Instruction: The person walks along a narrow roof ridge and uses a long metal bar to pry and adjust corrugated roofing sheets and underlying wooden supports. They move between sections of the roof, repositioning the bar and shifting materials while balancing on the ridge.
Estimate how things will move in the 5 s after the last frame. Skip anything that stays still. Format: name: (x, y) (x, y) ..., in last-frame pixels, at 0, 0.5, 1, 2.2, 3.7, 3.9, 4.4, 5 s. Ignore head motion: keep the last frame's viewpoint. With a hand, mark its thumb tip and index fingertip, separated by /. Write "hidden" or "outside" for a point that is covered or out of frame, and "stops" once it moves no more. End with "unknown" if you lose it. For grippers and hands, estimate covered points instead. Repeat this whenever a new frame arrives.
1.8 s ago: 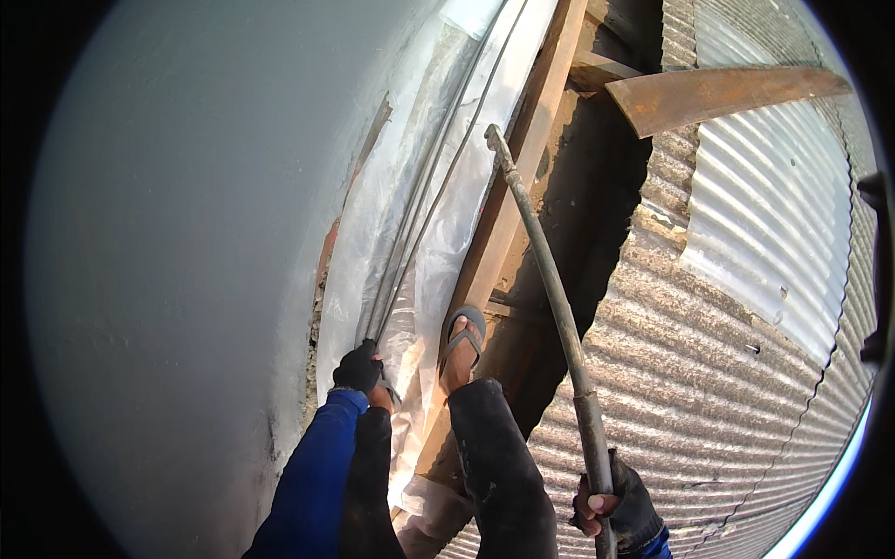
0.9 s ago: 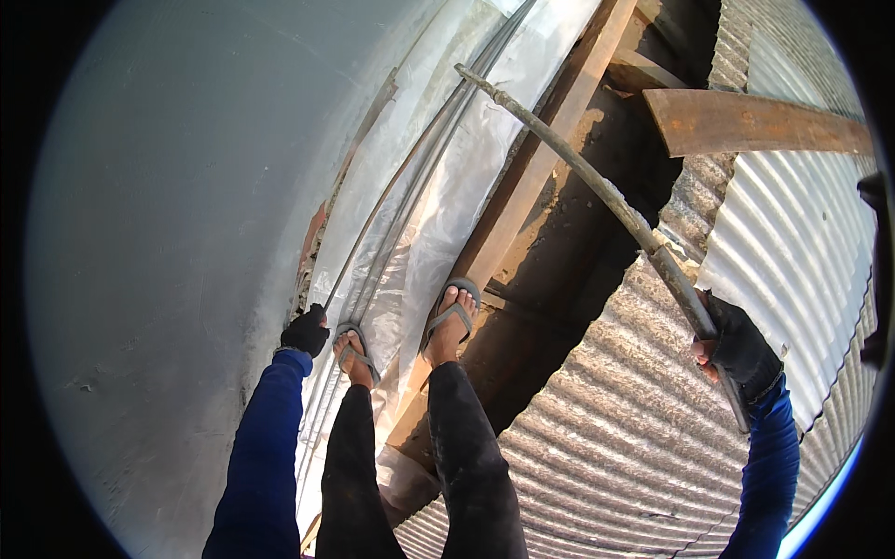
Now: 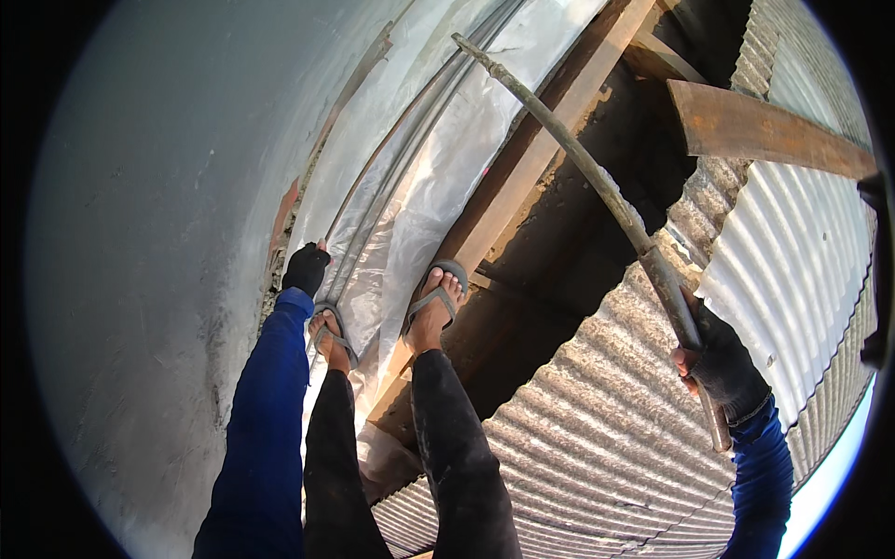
long metal bar with pipe handle: (629, 226) (593, 231) (639, 251) (498, 355) (527, 490) (539, 523) (510, 499) (619, 463)
long thin steel rebar rod: (380, 144) (380, 144) (399, 178) (320, 259) (388, 227) hidden hidden hidden
left hand: (326, 247)/(328, 260) (333, 248)/(331, 256) (354, 274)/(348, 274) (346, 281)/(343, 283) (285, 422)/(281, 406) (297, 442)/(296, 423) unknown
right hand: (676, 361)/(679, 294) (627, 361)/(635, 298) (704, 401)/(705, 328) (538, 492)/(555, 449) outside/(508, 555) outside (484, 537)/(473, 533) (589, 499)/(576, 499)

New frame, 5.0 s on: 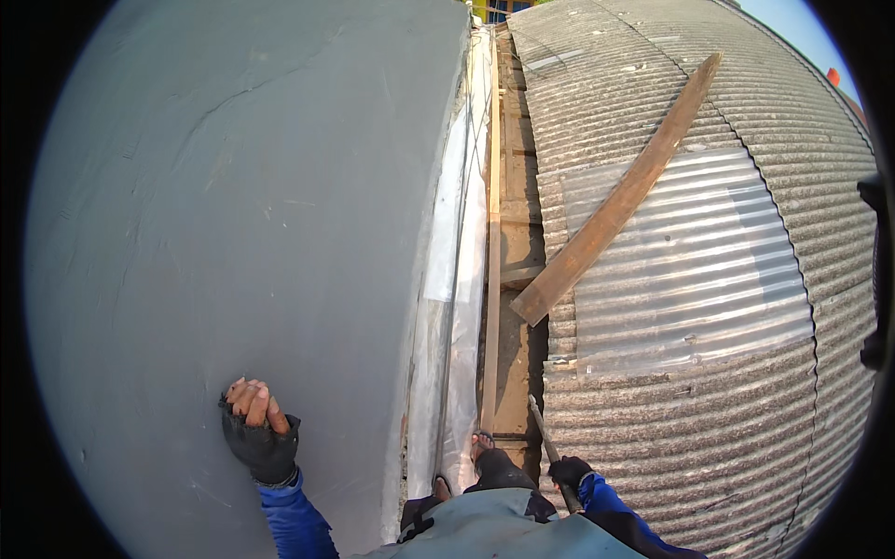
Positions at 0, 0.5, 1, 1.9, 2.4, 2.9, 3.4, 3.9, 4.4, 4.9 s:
long metal bar with pipe handle: (551, 451) (559, 451) (561, 464) (521, 328) (500, 329) (500, 305) (503, 304) (531, 286) (547, 241) (550, 184)
left hand: (263, 401)/(263, 392) (268, 389)/(270, 380) (270, 386)/(272, 378) (389, 205)/(426, 212) (368, 160)/(392, 177) (400, 160)/(426, 166) (420, 167)/(450, 165) (353, 75)/(365, 61) (355, 96)/(348, 81) (402, 59)/(404, 52)
right hand: (548, 474)/(551, 482) (557, 471)/(556, 477) (563, 483)/(563, 482) (531, 374)/(531, 372) (509, 364)/(512, 368) (508, 341)/(508, 341) (507, 335)/(507, 335) (529, 300)/(527, 309) (547, 249)/(545, 255) (554, 186)/(551, 193)

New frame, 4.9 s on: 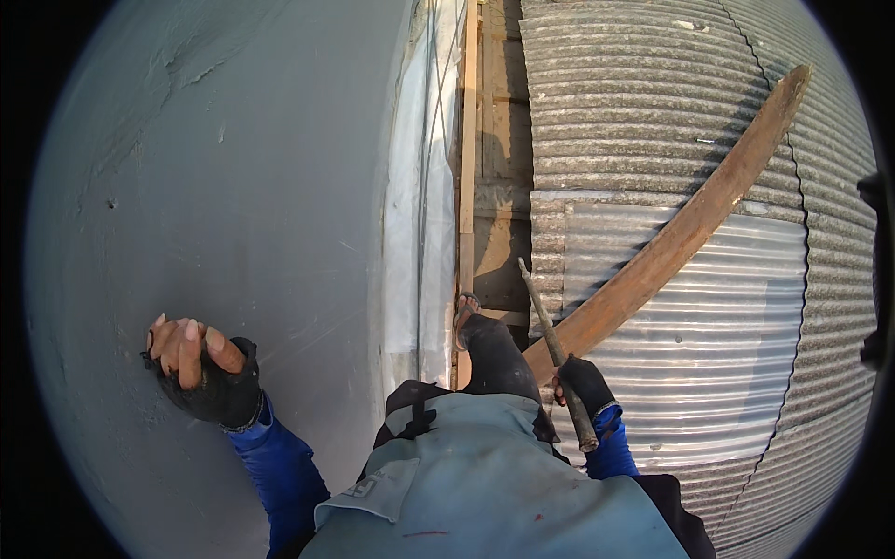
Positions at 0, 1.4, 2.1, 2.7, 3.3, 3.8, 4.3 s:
long metal bar with pipe handle: (557, 352) (556, 126) (544, 21) (546, 1) outside outside outside
left hand: (199, 334)/(185, 325) outside outside outside outside outside outside
right hand: (561, 367)/(555, 374) (561, 137)/(556, 145) (548, 22)/(546, 30) (550, 2)/(546, 8) outside outside outside

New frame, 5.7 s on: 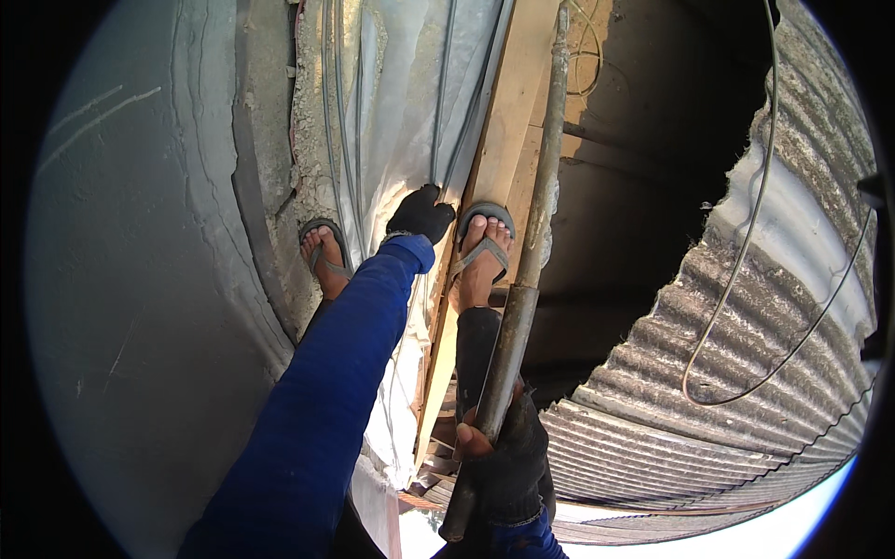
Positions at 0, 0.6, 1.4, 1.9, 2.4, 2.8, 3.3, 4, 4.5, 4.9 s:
long metal bar with pipe handle: (529, 273) (529, 288) (724, 233) (577, 363) (624, 335) (549, 379) (462, 382) (469, 350) (583, 319) (726, 206)
long thin steel rebar rod: (442, 98) (445, 69) (450, 97) (445, 97) (440, 84) (435, 102) (396, 91) (425, 49) (426, 42) (420, 39)
left hand: (447, 210)/(435, 200) (441, 208)/(429, 201) (420, 271)/(414, 268) (420, 268)/(417, 267) (429, 261)/(426, 263) (403, 245)/(406, 255) (375, 220)/(382, 233) (392, 202)/(392, 211) (394, 185)/(390, 196) (383, 183)/(386, 197)
right hand: (459, 423)/(497, 379) (465, 421)/(488, 387) (582, 532)/(598, 517) (642, 530)/(656, 521) (700, 512)/(715, 499) outside/(618, 535) outside/(528, 542) outside/(548, 518) (630, 539)/(655, 499) (768, 475)/(775, 445)

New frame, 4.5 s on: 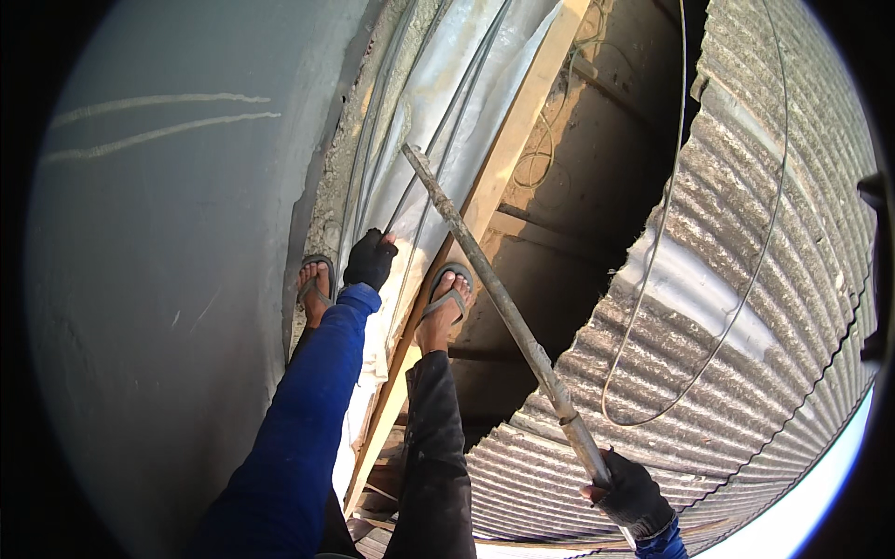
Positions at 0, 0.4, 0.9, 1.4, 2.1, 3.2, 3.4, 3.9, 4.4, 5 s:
long metal bar with pipe handle: (524, 338) (616, 267) (669, 232) (623, 268) (555, 283) (525, 342) (494, 342) (473, 342) (452, 354) (499, 359)
long thin steel rebar rod: (435, 137) (434, 136) (435, 154) (427, 151) (380, 138) (387, 148) (407, 153) (399, 155) (421, 153) (435, 190)
left hand: (391, 240)/(385, 248) (388, 237)/(385, 247) (382, 254)/(382, 274) (378, 247)/(379, 268) (361, 227)/(363, 247) (371, 231)/(370, 246) (381, 229)/(377, 242) (389, 220)/(375, 216) (410, 241)/(396, 231) (393, 266)/(386, 248)
right hand: (579, 493)/(591, 464) (672, 425)/(673, 410) (778, 393)/(762, 387) (702, 448)/(693, 438) (605, 457)/(607, 430) (591, 491)/(596, 459) (550, 510)/(560, 475) (499, 485)/(517, 446) (452, 534)/(486, 480) (511, 484)/(518, 451)

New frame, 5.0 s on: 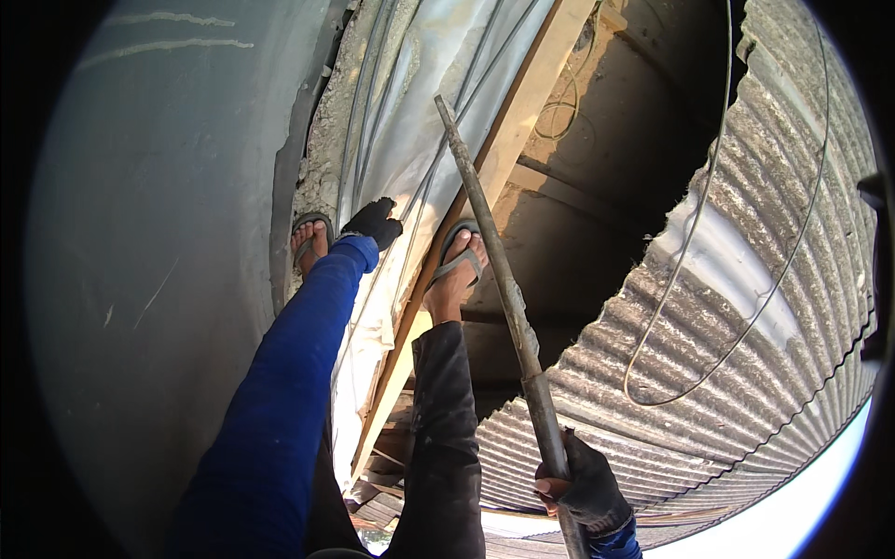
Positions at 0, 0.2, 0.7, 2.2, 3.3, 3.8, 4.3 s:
long metal bar with pipe handle: (522, 335) (545, 314) (576, 360) (697, 541) hidden hidden hidden
left hand: (400, 222)/(391, 203) (421, 213)/(412, 191) (377, 314)/(365, 289) unknown
right hand: (531, 483)/(539, 443) (554, 482)/(564, 451) (565, 528)/(567, 495) (674, 558)/(658, 557) unknown

